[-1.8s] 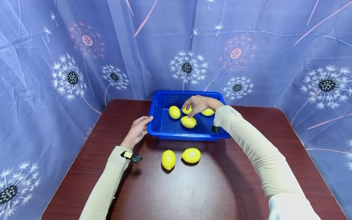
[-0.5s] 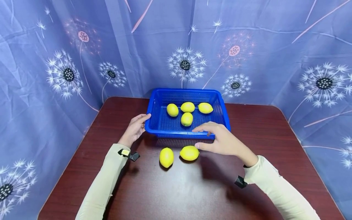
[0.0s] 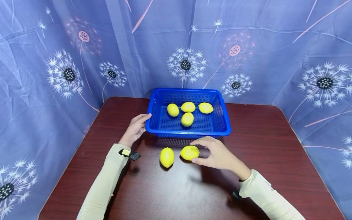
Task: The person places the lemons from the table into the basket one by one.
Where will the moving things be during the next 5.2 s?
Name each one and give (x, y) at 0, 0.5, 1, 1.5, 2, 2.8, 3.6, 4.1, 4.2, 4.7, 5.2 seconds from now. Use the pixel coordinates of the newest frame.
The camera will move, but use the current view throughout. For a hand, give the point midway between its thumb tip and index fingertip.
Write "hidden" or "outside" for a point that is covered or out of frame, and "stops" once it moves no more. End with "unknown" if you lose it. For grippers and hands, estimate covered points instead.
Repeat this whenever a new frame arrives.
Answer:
yellow lemon: (190, 153) (190, 153) (190, 153) (191, 153) (197, 154) (212, 128) (211, 112) (207, 108) (206, 107) (203, 108) (203, 112)
right hand: (193, 152) (192, 152) (191, 154) (192, 154) (199, 155) (214, 129) (213, 112) (209, 108) (207, 107) (203, 108) (204, 111)

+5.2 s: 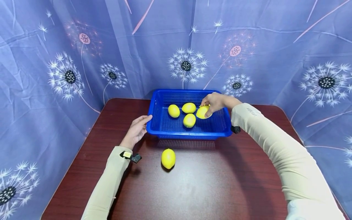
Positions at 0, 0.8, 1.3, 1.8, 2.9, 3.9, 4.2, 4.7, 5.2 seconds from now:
yellow lemon: (204, 112) (204, 118) (205, 122) (201, 124) stops
right hand: (205, 112) (205, 118) (204, 114) (203, 109) (197, 133) (172, 157) (169, 157) stops

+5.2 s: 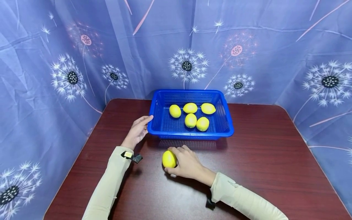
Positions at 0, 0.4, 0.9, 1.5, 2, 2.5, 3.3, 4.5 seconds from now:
yellow lemon: (169, 159) (170, 159) (173, 152) (179, 123) (178, 113) (175, 109) (174, 113) (176, 119)
right hand: (168, 160) (170, 160) (173, 152) (178, 123) (178, 113) (174, 108) (174, 114) (176, 110)

